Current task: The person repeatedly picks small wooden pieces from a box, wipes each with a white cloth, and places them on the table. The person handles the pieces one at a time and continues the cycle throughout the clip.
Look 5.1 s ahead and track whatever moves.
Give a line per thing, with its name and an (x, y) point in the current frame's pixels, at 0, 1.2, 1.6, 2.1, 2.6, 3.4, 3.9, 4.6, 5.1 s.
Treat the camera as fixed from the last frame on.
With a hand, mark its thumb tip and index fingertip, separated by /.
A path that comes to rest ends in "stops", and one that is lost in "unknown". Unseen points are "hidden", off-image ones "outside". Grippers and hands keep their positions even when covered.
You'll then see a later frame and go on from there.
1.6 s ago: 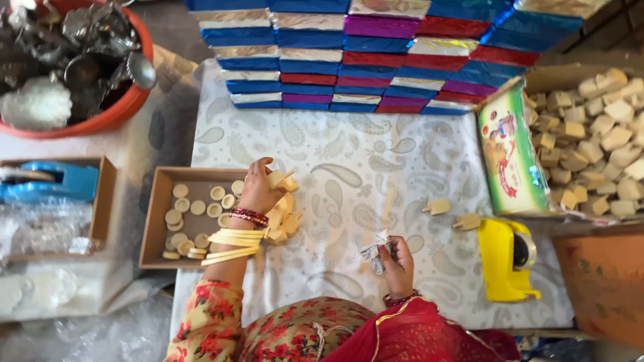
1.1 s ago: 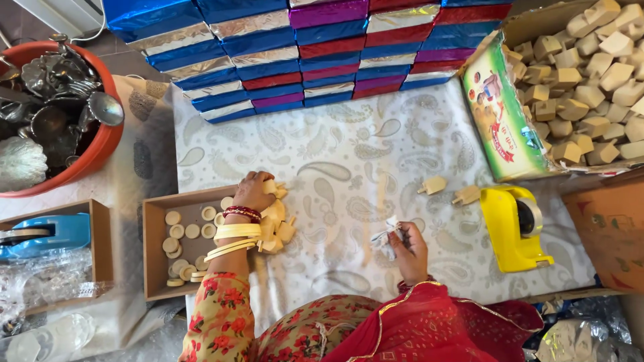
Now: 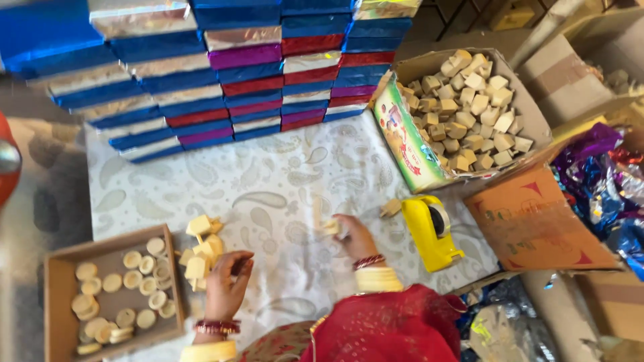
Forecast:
white cloth: (339, 230) hidden hidden (368, 234) hidden hidden hidden hidden hidden
wooden spinning top: (329, 227) (328, 247) (353, 248) (385, 250) (374, 253) (357, 257) (358, 262) (355, 260) (362, 267)
left hand: (250, 263)/(246, 256) (309, 242)/(329, 250) (333, 242)/(343, 246) (392, 258)/(378, 250) (342, 241)/(348, 248) (348, 242)/(339, 249) (350, 243)/(341, 254) (354, 244)/(344, 254) (358, 246)/(346, 256)
right hand: (335, 237)/(334, 217) (340, 256)/(335, 248) (360, 262)/(355, 248) (375, 222)/(366, 234) (374, 251)/(372, 243) (356, 233)/(341, 242) (358, 240)/(348, 245) (356, 240)/(346, 254) (355, 243)/(349, 261)

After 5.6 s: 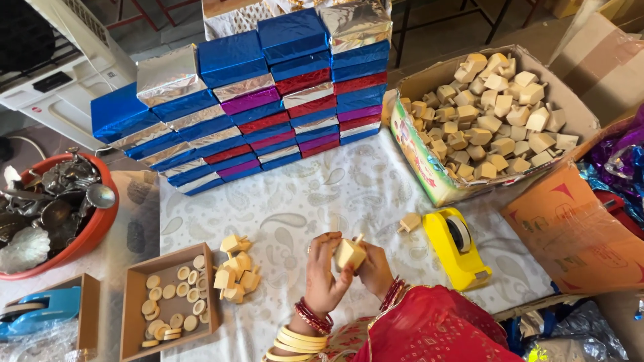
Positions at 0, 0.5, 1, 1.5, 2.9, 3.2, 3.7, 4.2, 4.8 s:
white cloth: hidden hidden (357, 255) (331, 258) (365, 254) (363, 256) (373, 263) (378, 256) (389, 243)
wooden spinning top: (349, 254) (335, 262) (336, 257) (323, 256) (339, 252) (343, 264) (278, 247) (223, 252) (230, 252)
left hand: (353, 261)/(339, 239) (322, 253)/(335, 250) (331, 268)/(340, 248) (320, 258)/(328, 259) (342, 268)/(330, 240) (340, 279)/(338, 254) (279, 258)/(267, 241) (231, 258)/(219, 256) (225, 254)/(216, 260)
right hand: (367, 232)/(360, 252) (355, 259)/(334, 239) (354, 261)/(353, 252) (354, 277)/(326, 243) (363, 264)/(362, 250) (362, 263)/(360, 253) (371, 273)/(367, 263) (379, 262)/(375, 253) (388, 251)/(387, 236)

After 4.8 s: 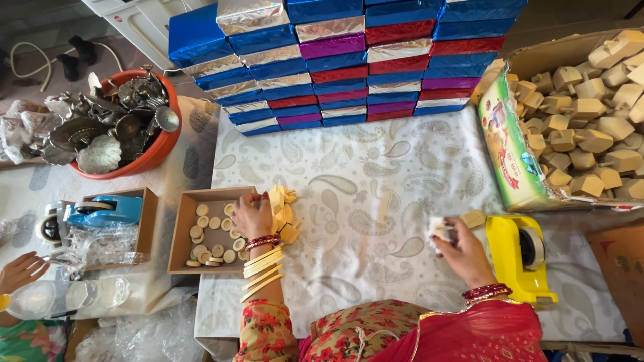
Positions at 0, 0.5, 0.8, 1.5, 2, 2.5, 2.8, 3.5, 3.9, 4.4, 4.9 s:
white cloth: (439, 231) (464, 208) (417, 239) (407, 228) (408, 255) (404, 254) (402, 253) (402, 269) (395, 262) (389, 259) (402, 264)
wooden spinning top: (473, 218) (427, 234) (395, 245) (384, 245) (388, 254) (382, 251) (370, 246) (376, 251) (377, 258) (381, 263) (386, 261)
left hand: (268, 196)/(259, 200) (387, 252)/(385, 248) (398, 251)/(392, 231) (387, 246)/(383, 234) (386, 248)/(390, 245) (380, 249)/(376, 237) (373, 243)/(371, 232) (371, 242)/(383, 231) (383, 257)/(377, 219) (386, 267)/(381, 245) (394, 271)/(388, 241)
right hand: (435, 240)/(439, 224) (460, 225)/(457, 212) (409, 249)/(402, 231) (407, 255)/(403, 222) (408, 255)/(407, 245) (402, 260)/(400, 251) (398, 265)/(398, 254) (402, 272)/(400, 265) (392, 273)/(388, 246) (393, 277)/(383, 257) (410, 266)/(398, 260)

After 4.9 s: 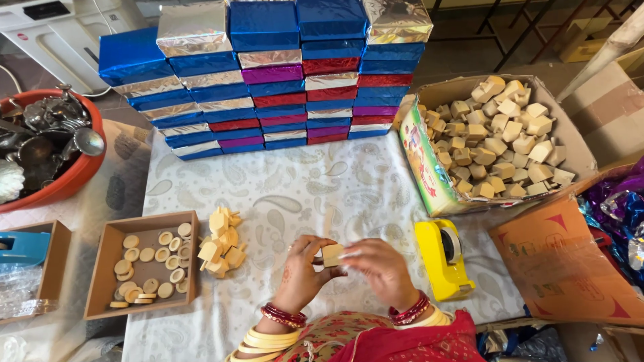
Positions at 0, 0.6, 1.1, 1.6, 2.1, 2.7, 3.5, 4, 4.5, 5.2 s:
white cloth: (348, 261) (351, 256) (353, 256) (347, 247) (360, 263) (361, 263) (360, 274) (361, 269) (366, 259) (372, 259)
wooden spinning top: (333, 255) (335, 260) (334, 257) (334, 246) (340, 252) (335, 254) (341, 256) (333, 258) (341, 257) (209, 239)
left hand: (342, 272)/(334, 244) (335, 273)/(335, 249) (326, 264)/(336, 247) (331, 256)/(343, 243) (332, 258)/(338, 234) (329, 258)/(333, 232) (332, 268)/(336, 240) (330, 260)/(336, 243) (338, 275)/(343, 259) (213, 245)/(198, 243)
right hand: (356, 264)/(345, 258) (350, 272)/(346, 263) (358, 261)/(353, 255) (353, 261)/(345, 249) (348, 271)/(344, 240) (346, 276)/(350, 241) (354, 275)/(347, 242) (353, 267)/(353, 262) (356, 263)/(354, 244) (370, 247)/(369, 225)

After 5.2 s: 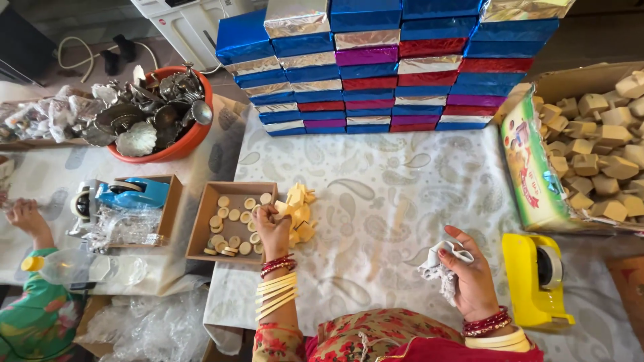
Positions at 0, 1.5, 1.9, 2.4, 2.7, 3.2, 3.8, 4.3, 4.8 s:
white cloth: (443, 265) outside (620, 189) (591, 178) (470, 214) (624, 171) (619, 181) (614, 190) (481, 240)
wooden spinning top: hidden hidden hidden hidden (450, 221) (447, 249) stops
wooden spinning top: hidden hidden hidden (597, 157) (458, 196) (471, 217) stops
wooden spinning top: hidden hidden hidden hidden hidden hidden hidden outside (482, 222)
wooden spinning top: hidden hidden hidden hidden hidden hidden hidden (616, 155) (470, 235)
left hand: (288, 216)/(275, 212) (387, 267)/(388, 239) (385, 271)/(387, 257) (382, 270)/(386, 261) (382, 282)/(384, 255) (381, 281)/(381, 255) (378, 281)/(380, 261) (383, 278)/(384, 253) (386, 273)/(383, 249)
right hand: (443, 253)/(446, 229) outside (600, 183)/(631, 147) (572, 165)/(597, 157) (456, 222)/(457, 201) (614, 159)/outside (590, 187)/(640, 164) (604, 166)/outside (469, 246)/(479, 210)

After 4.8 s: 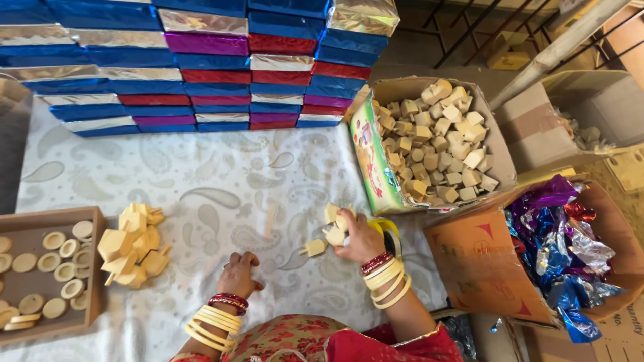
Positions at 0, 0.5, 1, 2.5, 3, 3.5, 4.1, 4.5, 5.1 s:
white cloth: (344, 237) (358, 268) hidden (301, 288) (315, 282) (292, 293) (307, 255) (293, 265) (281, 279)
wooden spinning top: (315, 247) (315, 247) (315, 250) (297, 286) (297, 270) (289, 290) (301, 281) (283, 282) (267, 283)
wooden spinning top: (343, 220) (346, 236) stops
wooden spinning top: (335, 235) (347, 262) stops
left hand: (260, 288)/(254, 263) (296, 263)/(283, 252) (304, 257)/(302, 253) (291, 281)/(291, 285) (266, 283)/(277, 278) (272, 289)/(278, 287) (308, 312)/(291, 271) (281, 283)/(285, 261) (263, 267)/(264, 251)
right hand: (335, 244)/(340, 209) (359, 256)/(363, 240) (330, 289)/(323, 277) (318, 282)/(307, 260) (317, 245)/(296, 263) (299, 283)/(294, 260) (322, 253)/(299, 263) (305, 262)/(293, 269) (294, 289)/(281, 268)

